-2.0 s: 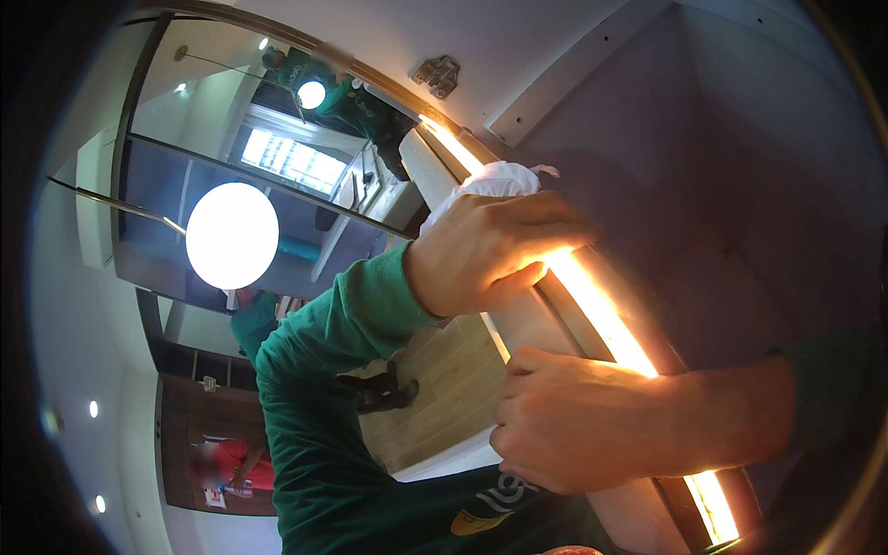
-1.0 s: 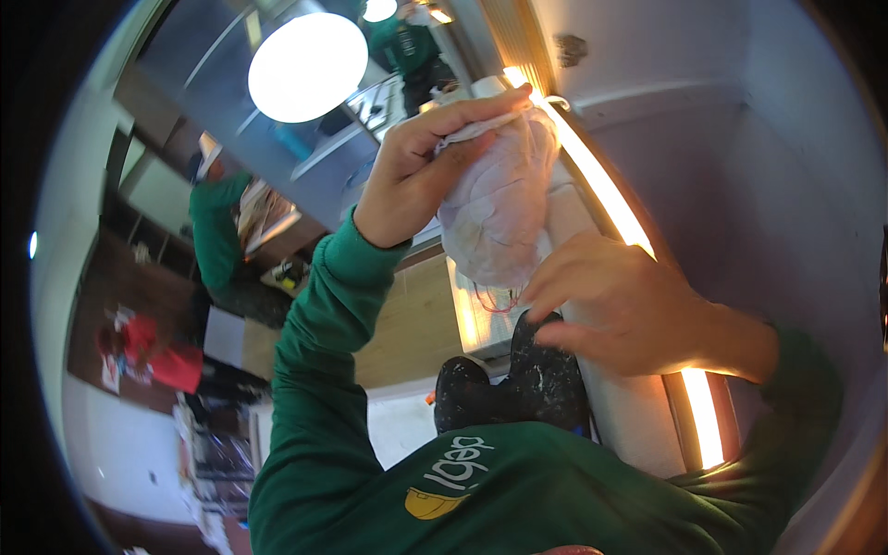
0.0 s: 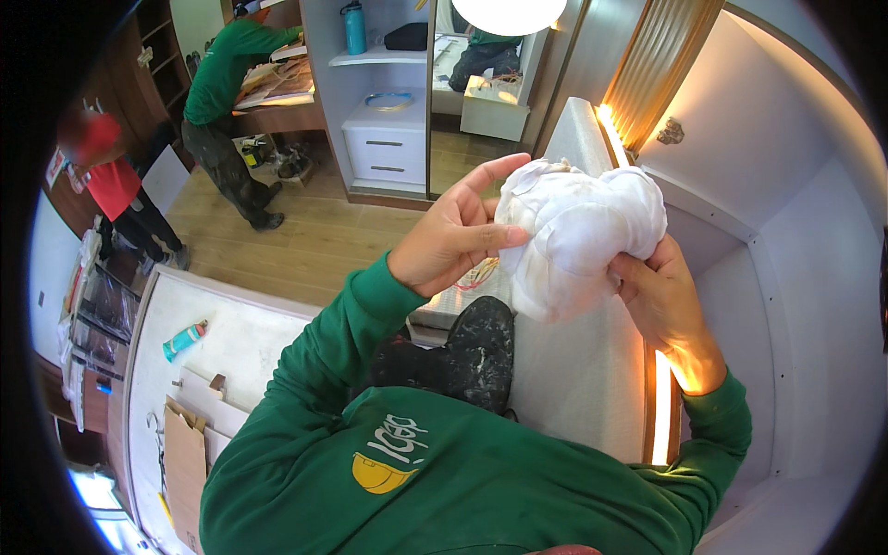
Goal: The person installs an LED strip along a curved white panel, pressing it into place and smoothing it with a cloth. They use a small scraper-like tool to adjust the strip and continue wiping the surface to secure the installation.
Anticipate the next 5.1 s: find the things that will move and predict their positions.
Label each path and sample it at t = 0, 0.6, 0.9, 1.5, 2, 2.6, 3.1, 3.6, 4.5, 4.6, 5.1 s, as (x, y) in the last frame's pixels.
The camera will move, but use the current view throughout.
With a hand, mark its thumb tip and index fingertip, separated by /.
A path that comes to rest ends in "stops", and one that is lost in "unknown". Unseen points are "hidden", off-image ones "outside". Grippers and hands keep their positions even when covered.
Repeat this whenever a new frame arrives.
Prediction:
white cloth: (576, 236) (630, 220) (571, 225) (653, 251) (741, 272) (714, 315) (696, 315) (693, 303) (732, 293) (721, 294) (693, 301)
left hand: (527, 237)/(530, 158) (541, 221)/(545, 155) (530, 188)/(530, 131) (644, 237)/(653, 144) (665, 198)/(672, 182) (659, 213)/(656, 202) (621, 159)/(626, 166) (604, 160)/(616, 172) stops
right hand: (615, 251)/(603, 218) (668, 253)/(664, 202) (619, 292)/(610, 279) (643, 227)/(649, 186) (746, 215)/(736, 224) (692, 289)/(694, 285) (674, 305)/(674, 302) (678, 285)/(674, 282) (713, 259)/(709, 261) (710, 266)/(709, 266) (676, 296)/(676, 289)

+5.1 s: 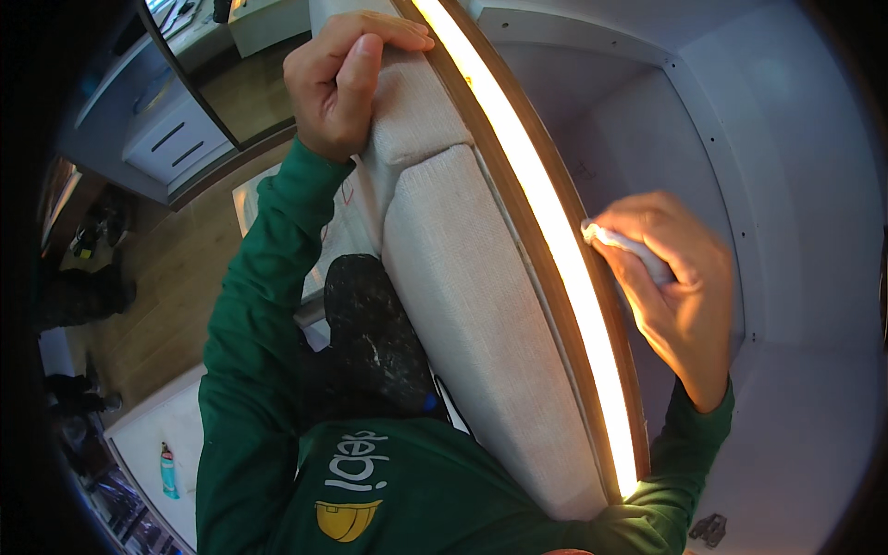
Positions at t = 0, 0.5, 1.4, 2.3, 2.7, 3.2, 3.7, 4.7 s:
white cloth: (642, 259) (645, 265) (643, 245) (639, 258) (637, 247) (641, 272) (646, 267) (637, 231)
right hand: (609, 249)/(607, 238) (606, 229)/(601, 218) (602, 220)/(596, 211) (614, 238)/(600, 224) (614, 230)/(603, 217) (607, 240)/(595, 223) (629, 266)/(615, 255) (611, 230)/(600, 217)

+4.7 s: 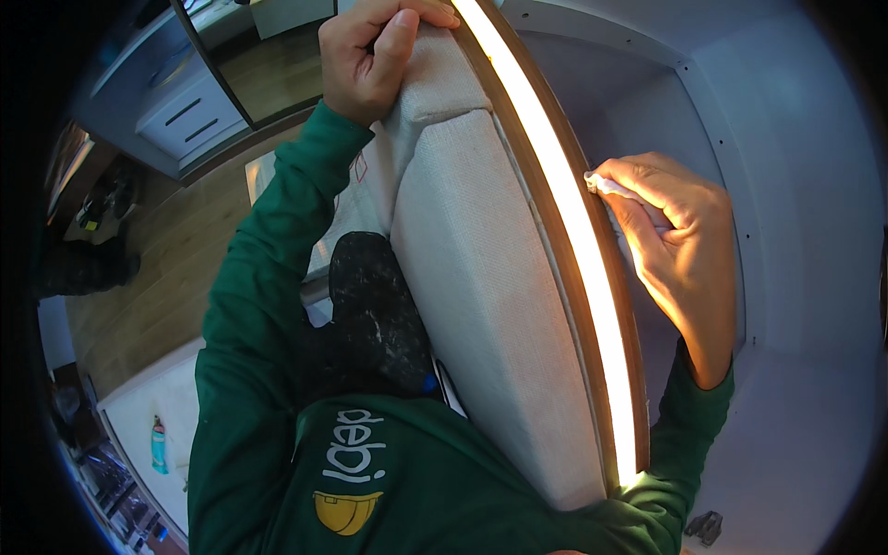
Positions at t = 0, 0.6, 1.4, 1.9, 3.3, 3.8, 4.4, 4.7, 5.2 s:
white cloth: (644, 211) (644, 207) (628, 172) (624, 165) (624, 155) (654, 237) (645, 217) (645, 210) (640, 217)
right hand: (619, 208)/(610, 195) (623, 205)/(609, 193) (602, 158)/(590, 148) (591, 132)/(581, 118) (599, 152)/(590, 139) (619, 200)/(609, 190) (609, 200)/(605, 194) (614, 189)/(600, 176) (608, 180)/(595, 166)

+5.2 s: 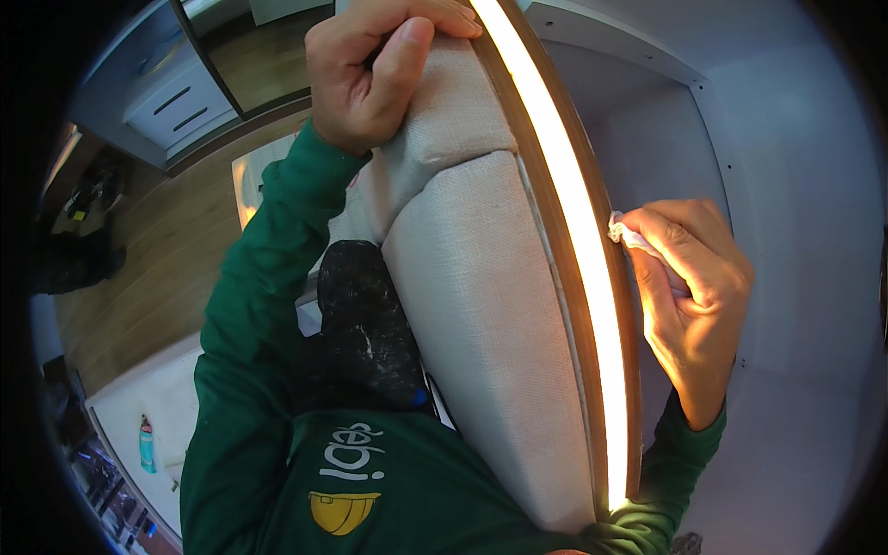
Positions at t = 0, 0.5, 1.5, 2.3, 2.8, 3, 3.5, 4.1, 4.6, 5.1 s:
white cloth: (662, 269) (653, 212) (657, 224) (632, 217) (672, 336) (658, 316) (671, 329) (642, 237) (625, 136) (625, 156)
left hand: (431, 21)/(451, 32) (424, 16)/(450, 26) (426, 14)/(453, 24) (412, 13)/(450, 21) (405, 14)/(440, 18) (402, 13)/(443, 15) (407, 10)/(444, 15) (424, 23)/(461, 27) stops
right hand: (631, 223)/(621, 209) (634, 201)/(619, 183) (628, 205)/(617, 191) (602, 165)/(589, 146) (640, 333)/(623, 307) (634, 316)/(618, 290) (639, 320)/(625, 300) (607, 182)/(598, 169) (591, 56)/(591, 51) (592, 77)/(582, 72)

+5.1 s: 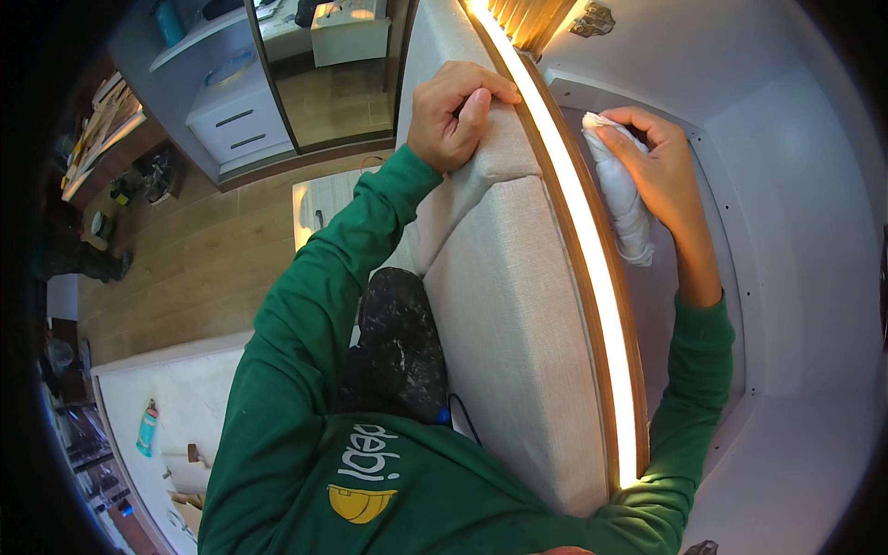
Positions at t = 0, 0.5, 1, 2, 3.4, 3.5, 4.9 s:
white cloth: (622, 191) (622, 210) (627, 231) (631, 238) (611, 175) (619, 194) (602, 128)
right hand: (594, 133)/(589, 131) (591, 153)/(589, 146) (591, 158)/(594, 157) (601, 174)/(600, 167) (564, 100)/(561, 94) (576, 113)/(572, 107) (565, 62)/(570, 60)

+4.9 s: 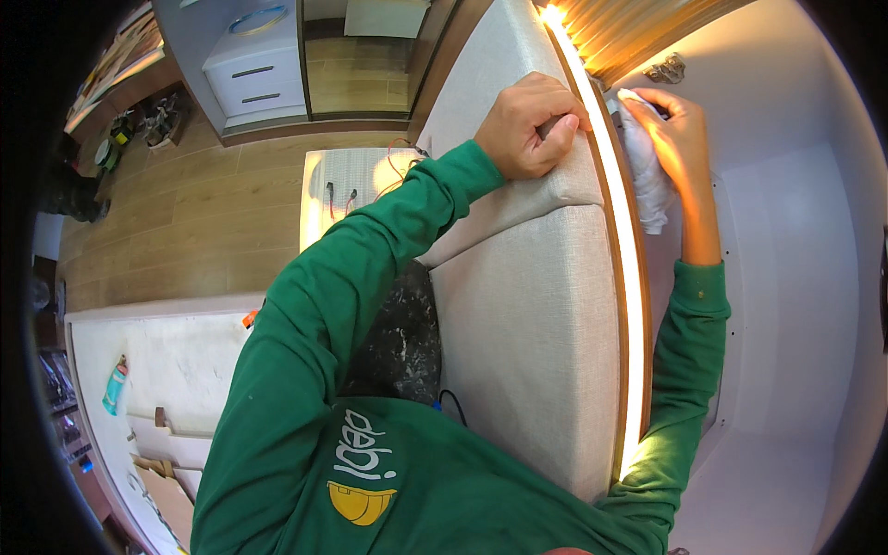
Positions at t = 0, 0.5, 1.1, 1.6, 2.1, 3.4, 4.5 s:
white cloth: (642, 164) (640, 188) (649, 214) (636, 149) hidden (629, 173) (631, 149)
left hand: (568, 118)/(582, 124) (565, 116)/(581, 122) (570, 117)/(581, 122) (573, 129)/(581, 125) (585, 130)/(581, 126) (565, 116)/(575, 124) (568, 124)/(581, 128)
right hand: (625, 95)/(627, 93) (615, 122)/(614, 117) (622, 142)/(624, 136) (624, 117)/(621, 113) (623, 93)/(624, 90) (621, 120)/(607, 113) (615, 105)/(606, 95)

